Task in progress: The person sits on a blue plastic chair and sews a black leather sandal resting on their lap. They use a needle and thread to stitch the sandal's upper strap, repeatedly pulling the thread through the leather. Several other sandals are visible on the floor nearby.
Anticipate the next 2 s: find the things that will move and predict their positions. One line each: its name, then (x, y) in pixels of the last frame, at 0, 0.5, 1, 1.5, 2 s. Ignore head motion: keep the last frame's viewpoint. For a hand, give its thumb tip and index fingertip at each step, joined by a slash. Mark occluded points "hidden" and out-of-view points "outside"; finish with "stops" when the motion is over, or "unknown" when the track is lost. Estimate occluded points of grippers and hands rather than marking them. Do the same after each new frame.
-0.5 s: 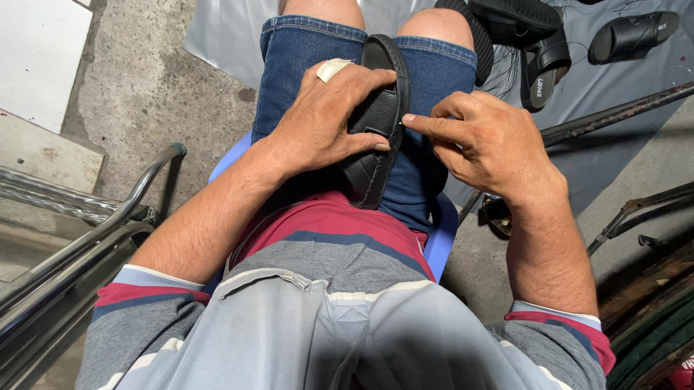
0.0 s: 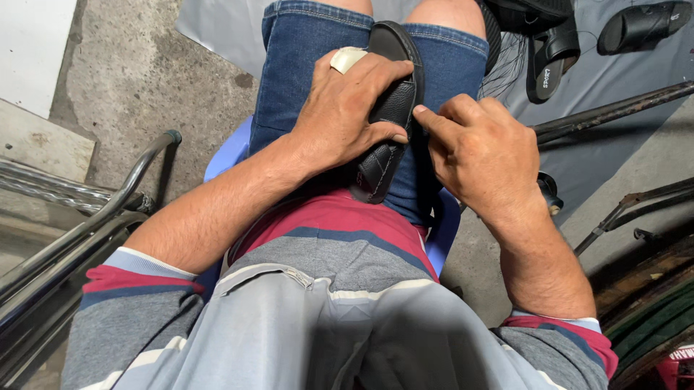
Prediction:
black leather sandal: (390, 112) (389, 109) (385, 116) (376, 123) (386, 126)
left hand: (410, 142)/(406, 70) (407, 143)/(405, 71) (382, 150)/(375, 82) (328, 181)/(332, 173) (385, 161)/(392, 156)
right hand: (432, 126)/(418, 110) (430, 126)/(415, 110) (418, 126)/(415, 115) (426, 127)/(418, 114) (410, 119)/(429, 119)

